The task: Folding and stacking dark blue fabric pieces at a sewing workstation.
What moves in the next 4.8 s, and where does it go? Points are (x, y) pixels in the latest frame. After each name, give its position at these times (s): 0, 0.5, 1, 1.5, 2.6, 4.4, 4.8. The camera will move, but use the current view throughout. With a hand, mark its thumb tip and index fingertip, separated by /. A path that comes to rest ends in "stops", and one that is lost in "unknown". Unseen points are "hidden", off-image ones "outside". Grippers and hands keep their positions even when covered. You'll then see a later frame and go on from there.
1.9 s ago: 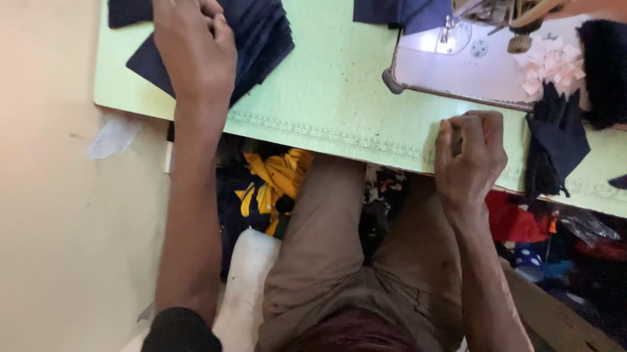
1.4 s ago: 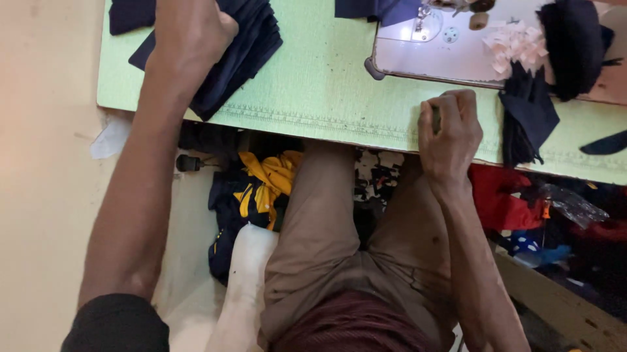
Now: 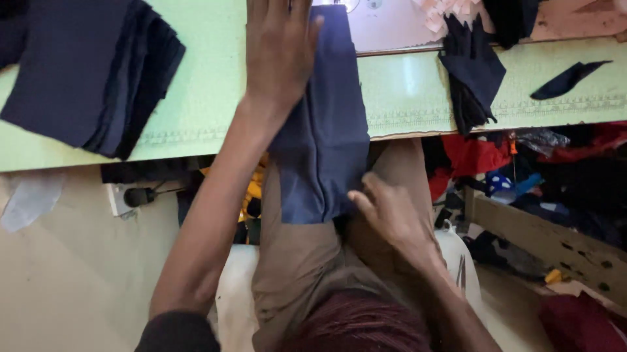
navy fabric panel: hidden (314, 100) (294, 89) (294, 89) (301, 92) (288, 59) (298, 48)
small pointed navy fabric piece: hidden (480, 60) (418, 66) (339, 58) (343, 56) hidden hidden
right hand: (353, 192)/(370, 193) (448, 75)/(471, 60) (420, 80)/(424, 76) (349, 82)/(357, 86) (349, 37)/(346, 52) (331, 129)/(326, 106) (343, 85)/(336, 73)

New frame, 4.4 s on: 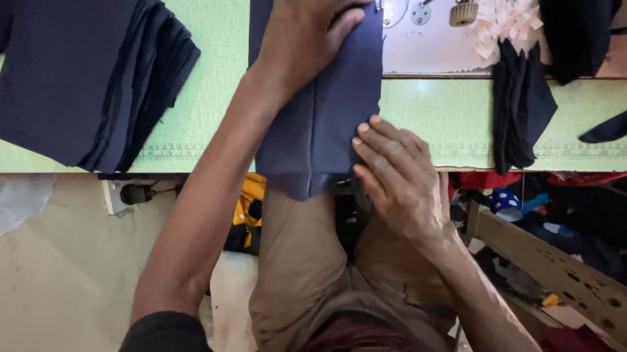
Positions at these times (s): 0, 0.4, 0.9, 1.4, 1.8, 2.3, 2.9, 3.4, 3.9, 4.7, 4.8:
navy fabric panel: (321, 93) (333, 80) (315, 76) (309, 75) (311, 80) (311, 80) (311, 80) (306, 80) (311, 80) hidden hidden
small pale pink label: hidden hidden hidden hidden (463, 45) (410, 79) (408, 60) (367, 59) (373, 60) hidden hidden
right hand: (355, 162)/(353, 139) (374, 115)/(369, 103) unknown

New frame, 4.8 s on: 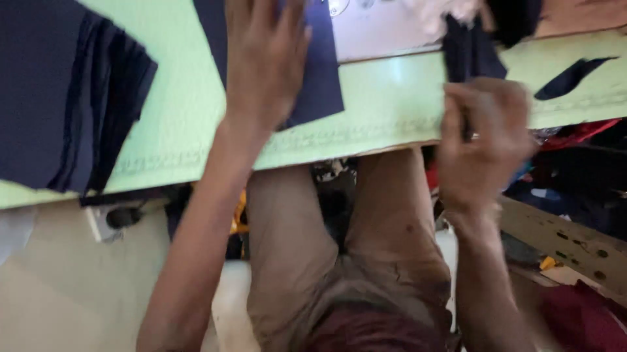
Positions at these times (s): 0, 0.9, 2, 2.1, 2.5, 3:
small pointed navy fabric piece: hidden (482, 65) (354, 105) (335, 113) (334, 71) (333, 70)
right hand: (447, 92)/(444, 87) (469, 70)/(474, 67) (365, 116)/(371, 114) (343, 119)/(347, 119) (343, 85)/(346, 97) (341, 88)/(349, 96)

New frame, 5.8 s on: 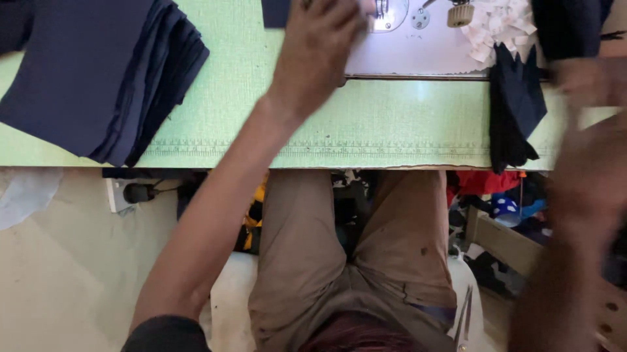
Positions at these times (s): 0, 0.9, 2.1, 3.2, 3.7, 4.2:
navy fabric panel: (294, 12) (307, 6) stops
navy fabric panel: (73, 73) (115, 86) hidden (345, 115) (337, 98) (338, 103)
small pointed navy fabric piece: hidden hidden (537, 110) (382, 89) (365, 47) (374, 56)
left hand: (354, 25)/(367, 24) (172, 66)/(168, 66) unknown
right hand: (532, 101)/(542, 117) (383, 120)/(386, 108) (452, 186)/(451, 183) (393, 114)/(402, 120) (382, 66)/(379, 71) (380, 78)/(378, 74)

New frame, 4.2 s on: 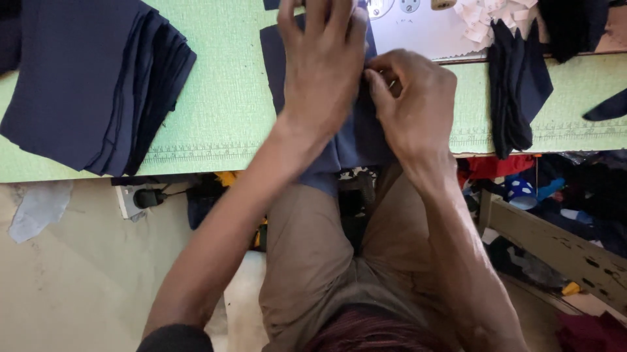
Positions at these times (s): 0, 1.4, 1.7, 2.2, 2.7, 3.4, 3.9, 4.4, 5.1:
navy fabric panel: (331, 103) (318, 98) (318, 98) (315, 90) (325, 84) (320, 80) (308, 76) (315, 75) (313, 74)
small pale pink label: hidden hidden hidden hidden hidden (480, 47) (400, 73) (381, 52) (371, 45)
left hand: (364, 52)/(357, 12) (370, 57)/(367, 33) (369, 51)/(367, 23) (352, 27)/(360, 16) unknown
right hand: (373, 73)/(370, 69) (623, 70)/(614, 108) (609, 111)/(606, 88) (350, 159)/(346, 135) (372, 105)/(371, 89) (477, 38)/(492, 40) (409, 76)/(409, 76) (391, 48)/(391, 57) (390, 48)/(395, 43)

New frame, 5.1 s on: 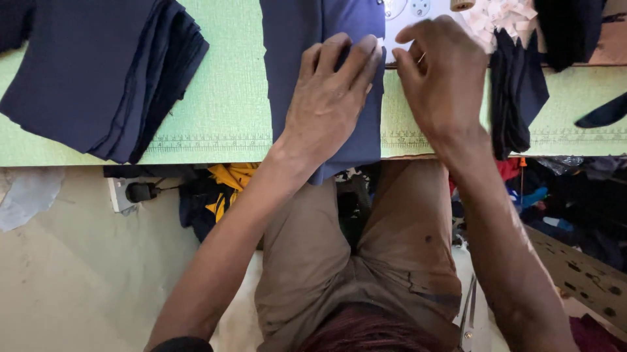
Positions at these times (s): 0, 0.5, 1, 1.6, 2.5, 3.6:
navy fabric panel: (323, 66) (326, 57) (330, 55) (336, 54) (321, 68) (324, 52)
small pointed navy fabric piece: hidden hidden (540, 90) (542, 100) (383, 79) (381, 71)
small pale pink label: (379, 42) (380, 3) hidden hidden hidden hidden
left hand: (365, 72)/(377, 47) (360, 39)/(375, 13) unknown
right hand: (396, 46)/(402, 42) (393, 34)/(390, 16) (459, 121)/(452, 117) (526, 94)/(534, 102) (388, 90)/(391, 104) (398, 51)/(386, 37)

